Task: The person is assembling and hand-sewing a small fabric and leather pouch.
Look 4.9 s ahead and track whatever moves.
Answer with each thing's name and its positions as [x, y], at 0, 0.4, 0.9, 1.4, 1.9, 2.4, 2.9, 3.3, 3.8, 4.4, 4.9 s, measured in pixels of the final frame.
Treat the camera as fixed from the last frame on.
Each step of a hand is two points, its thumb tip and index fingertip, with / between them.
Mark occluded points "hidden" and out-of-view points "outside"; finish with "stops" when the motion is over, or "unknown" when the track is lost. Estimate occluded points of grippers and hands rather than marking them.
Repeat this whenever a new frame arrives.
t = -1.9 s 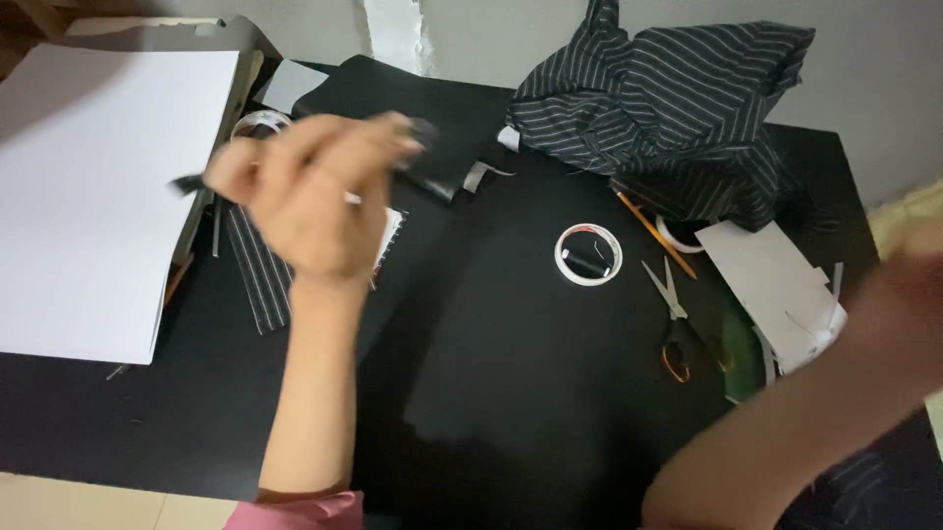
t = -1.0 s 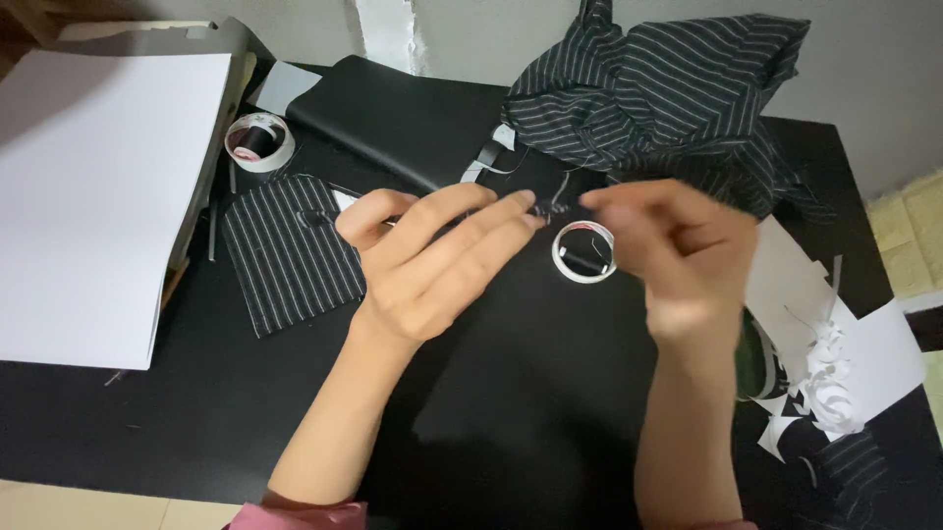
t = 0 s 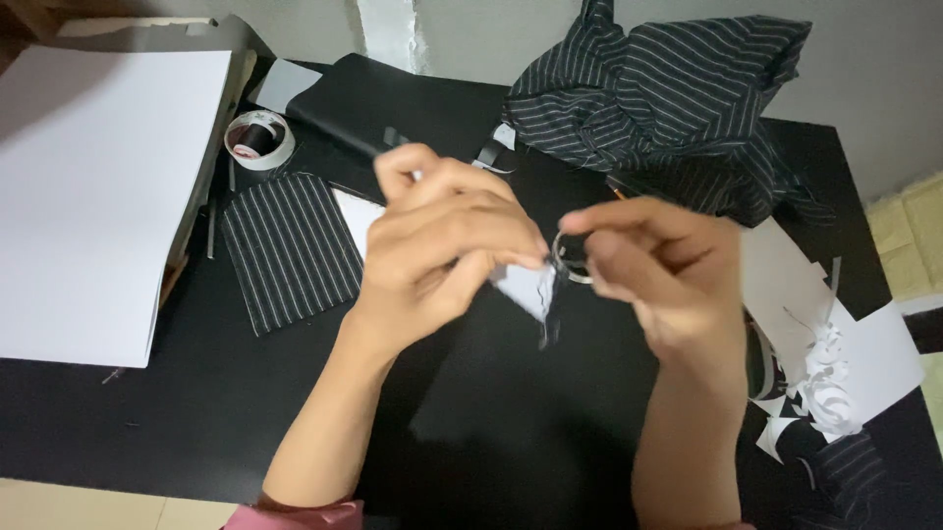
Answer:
pinstriped fabric piece with white backing: [519, 280] [514, 323] [522, 319] [524, 317] [524, 318] [530, 325] [512, 328] [515, 329] [518, 324] [517, 339] [520, 295]
sewing needle with thread: hidden hidden hidden hidden hidden [551, 303] [544, 309] [538, 315] [545, 318] [559, 328] [580, 287]
left hand: [513, 226]/[541, 259] [525, 278]/[557, 314] [534, 277]/[549, 295] [547, 282]/[518, 264] [536, 269]/[564, 308] [509, 279]/[541, 319] [477, 293]/[489, 338] [482, 295]/[496, 338] [481, 295]/[502, 336] [501, 289]/[522, 332] [501, 253]/[547, 287]
right hand: [596, 237]/[578, 220] [571, 276]/[561, 254] [619, 244]/[616, 251] [599, 264]/[604, 262] [642, 227]/[635, 230] [571, 280]/[584, 280] [664, 294]/[607, 250] [552, 303]/[565, 314] [552, 306]/[571, 314] [570, 311]/[577, 322] [595, 306]/[608, 289]

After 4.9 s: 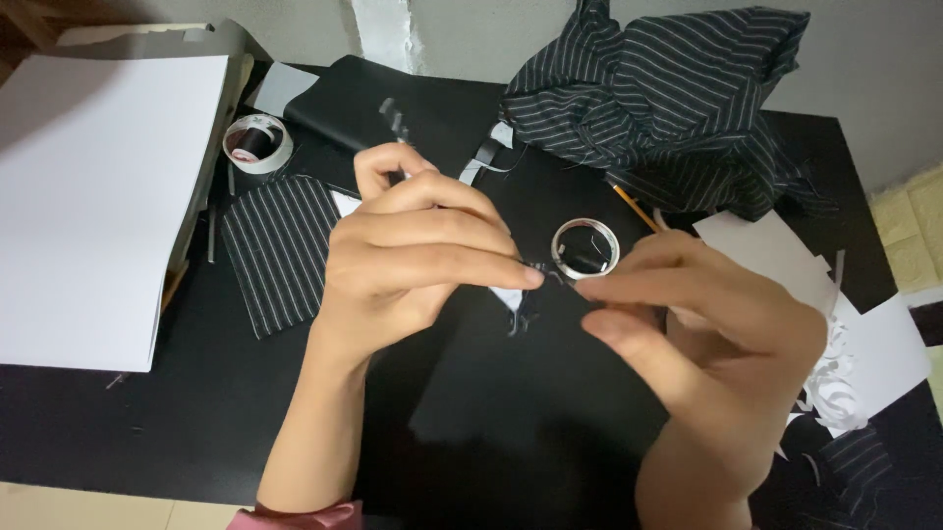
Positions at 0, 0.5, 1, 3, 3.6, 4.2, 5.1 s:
pinstriped fabric piece with white backing: [505, 291] [435, 222] [438, 224] [406, 168] [557, 191] [487, 303] [505, 303]
sewing needle with thread: [567, 283] [568, 264] [569, 262] hidden hidden hidden hidden
left hand: [484, 250]/[533, 283] [487, 256]/[542, 271] [482, 256]/[546, 271] [407, 137]/[392, 126] [542, 215]/[538, 188] [530, 239]/[528, 254] [493, 209]/[511, 194]
right hand: [583, 301]/[595, 284] [584, 278]/[592, 270] [582, 273]/[592, 267] unknown

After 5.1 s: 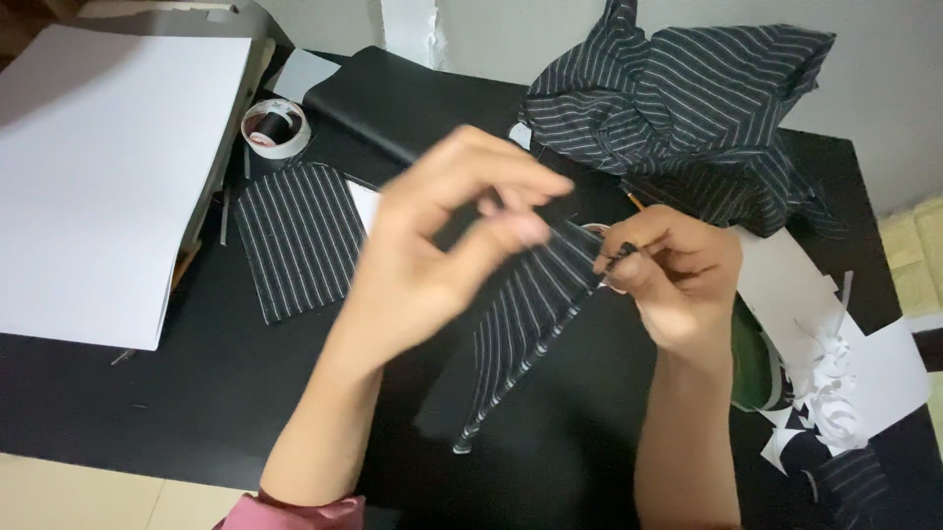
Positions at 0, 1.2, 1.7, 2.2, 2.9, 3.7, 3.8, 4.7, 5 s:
pinstriped fabric piece with white backing: [528, 306] [516, 306] [490, 222] [311, 152] [513, 238] [470, 202] [477, 199] [547, 282] [486, 211]
left hand: [537, 212]/[553, 199] [465, 136]/[470, 160] [457, 143]/[457, 139] [237, 68]/[256, 85] [525, 183]/[542, 184] [537, 187]/[553, 211] [537, 189]/[558, 214] [535, 252]/[589, 250] [560, 242]/[573, 242]
right hand: [620, 262]/[604, 263] [615, 252]/[594, 259] [790, 241]/[749, 141] [931, 217]/[909, 250] [548, 218]/[558, 255] [582, 227]/[599, 210] [571, 230]/[587, 214] [657, 239]/[662, 254] [725, 209]/[715, 142]

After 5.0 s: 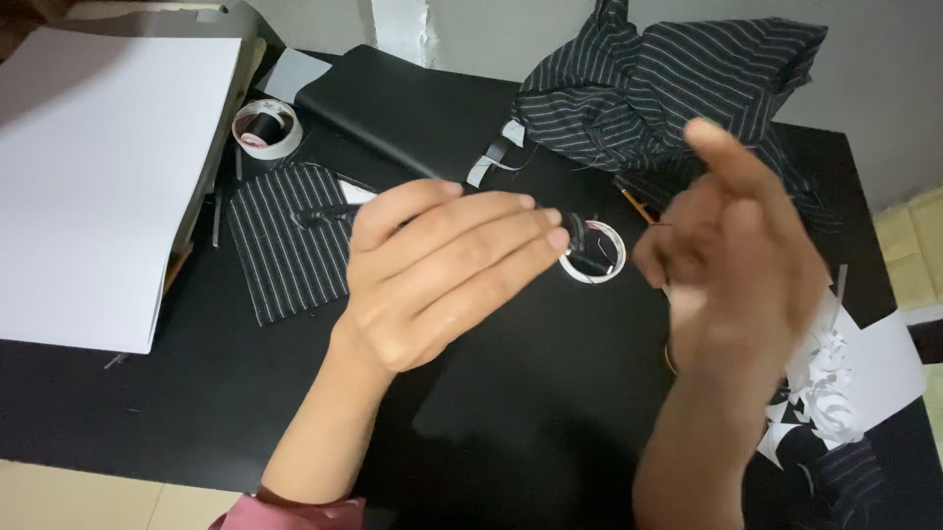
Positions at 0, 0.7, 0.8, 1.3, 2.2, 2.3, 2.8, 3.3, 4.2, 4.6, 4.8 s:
pinstriped fabric piece with white backing: [471, 206] [460, 199] [462, 199] [467, 202] [481, 201] [500, 202] [523, 205] [496, 203] [502, 200] [481, 204] [483, 205]
sewing needle with thread: hidden [580, 244] [581, 243] [591, 250] [579, 252] [577, 256] [572, 262] [574, 262] [572, 246] [573, 250] [579, 251]
left hand: [546, 236]/[559, 236] [521, 249]/[557, 238] [521, 249]/[555, 241] [529, 265]/[561, 249] [521, 263]/[560, 248] [527, 251]/[559, 255] [523, 242]/[550, 247] [520, 268]/[557, 256] [520, 250]/[560, 237] [522, 257]/[561, 244] [522, 257]/[560, 246]
right hand: [716, 202]/[704, 135] [596, 246]/[600, 250] [596, 247]/[604, 250] [615, 244]/[614, 254] [594, 254]/[594, 259] [591, 260]/[591, 264] [587, 267]/[589, 271] [586, 266]/[589, 270] [599, 249]/[596, 254] [592, 251]/[592, 255] [610, 258]/[599, 256]

